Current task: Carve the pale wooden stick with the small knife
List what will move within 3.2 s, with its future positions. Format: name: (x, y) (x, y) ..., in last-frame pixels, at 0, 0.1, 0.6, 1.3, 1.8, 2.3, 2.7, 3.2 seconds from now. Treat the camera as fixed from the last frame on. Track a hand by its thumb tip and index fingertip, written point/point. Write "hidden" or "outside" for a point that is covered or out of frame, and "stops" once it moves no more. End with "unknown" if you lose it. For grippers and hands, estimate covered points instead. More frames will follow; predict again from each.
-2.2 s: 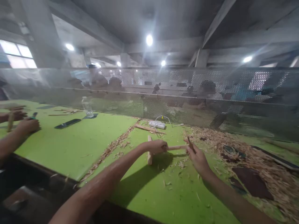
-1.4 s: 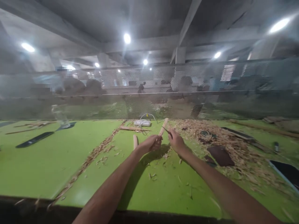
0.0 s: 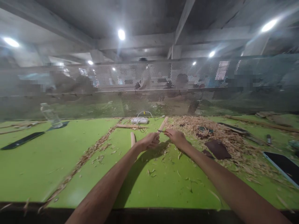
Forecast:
pale wooden stick: (158, 133) (158, 133) (158, 132) (147, 126) (156, 134) (153, 136) (149, 142) (151, 144)
small carving knife: (164, 131) (164, 131) (183, 125) (165, 132) (177, 127) (167, 126) (168, 125) (162, 131)
left hand: (160, 132)/(155, 139) (160, 133)/(155, 139) (159, 132)/(161, 137) (153, 124)/(153, 125) (166, 134)/(166, 139) (161, 133)/(157, 137) (158, 129)/(157, 132) (159, 131)/(159, 133)

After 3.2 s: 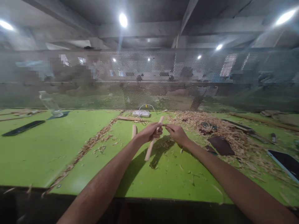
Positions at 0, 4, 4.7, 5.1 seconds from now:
left hand: (162, 125)/(162, 127) (163, 129)/(162, 132) (166, 128)/(160, 134) (164, 128)/(159, 134)

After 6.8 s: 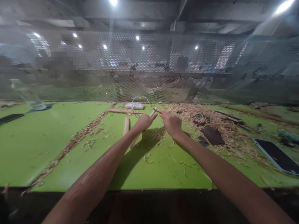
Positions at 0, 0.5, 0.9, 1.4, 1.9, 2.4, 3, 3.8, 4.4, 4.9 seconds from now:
pale wooden stick: (143, 128) (145, 126) (146, 130) (147, 127) stops
small carving knife: (158, 112) (173, 109) (164, 111) (157, 120) (162, 116) (166, 113) (156, 119) (162, 114) (167, 112) (172, 110)
left hand: (159, 115)/(151, 123) (158, 118)/(152, 126) (156, 124)/(153, 127) (156, 121)/(155, 124) (158, 122)/(155, 125) (158, 123)/(158, 124) (157, 124)/(157, 123) (157, 126)/(154, 123) (156, 128)/(154, 124) (155, 129)/(152, 125)
right hand: (161, 114)/(162, 115) (174, 110)/(173, 113) (167, 113)/(165, 115) (158, 120)/(156, 120) unknown

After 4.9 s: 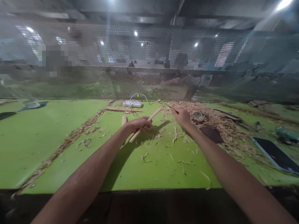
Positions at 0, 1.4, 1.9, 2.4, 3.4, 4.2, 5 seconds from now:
small carving knife: (171, 108) (176, 109) (156, 117) (159, 116) hidden (158, 115) (170, 111)
left hand: (153, 127)/(150, 123) (153, 127)/(151, 124) (153, 124)/(153, 122) (154, 125)/(154, 123) (151, 124)/(151, 121) (156, 119)/(154, 123) (157, 121)/(154, 124)
right hand: (172, 109)/(170, 109) (175, 109)/(173, 110) (157, 118)/(154, 117) (161, 116)/(157, 116) unknown

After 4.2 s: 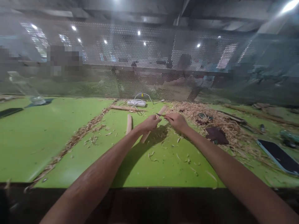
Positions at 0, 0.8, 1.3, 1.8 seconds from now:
pale wooden stick: (153, 124) (154, 124) (152, 122) (160, 127)
small carving knife: (163, 115) (174, 112) (172, 108) (171, 114)
left hand: (161, 119)/(159, 123) (162, 121)/(159, 124) (161, 119)/(159, 120) (168, 120)/(165, 123)
right hand: (165, 117)/(162, 115) (176, 114)/(174, 114) (172, 110)/(171, 113) (175, 113)/(175, 116)

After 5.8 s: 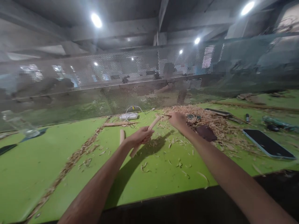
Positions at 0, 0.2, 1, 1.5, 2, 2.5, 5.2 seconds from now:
pale wooden stick: (146, 136) (147, 136) (152, 139) (152, 139) (152, 140) (152, 141) (146, 135)
small carving knife: (168, 116) (163, 119) (160, 120) (159, 121) (161, 121) (166, 120) (180, 114)
right hand: (170, 118)/(172, 118) (163, 120)/(168, 122) (162, 121)/(164, 124) (161, 121)/(164, 123) (164, 121)/(167, 123) (170, 121)/(171, 121) (180, 116)/(183, 117)

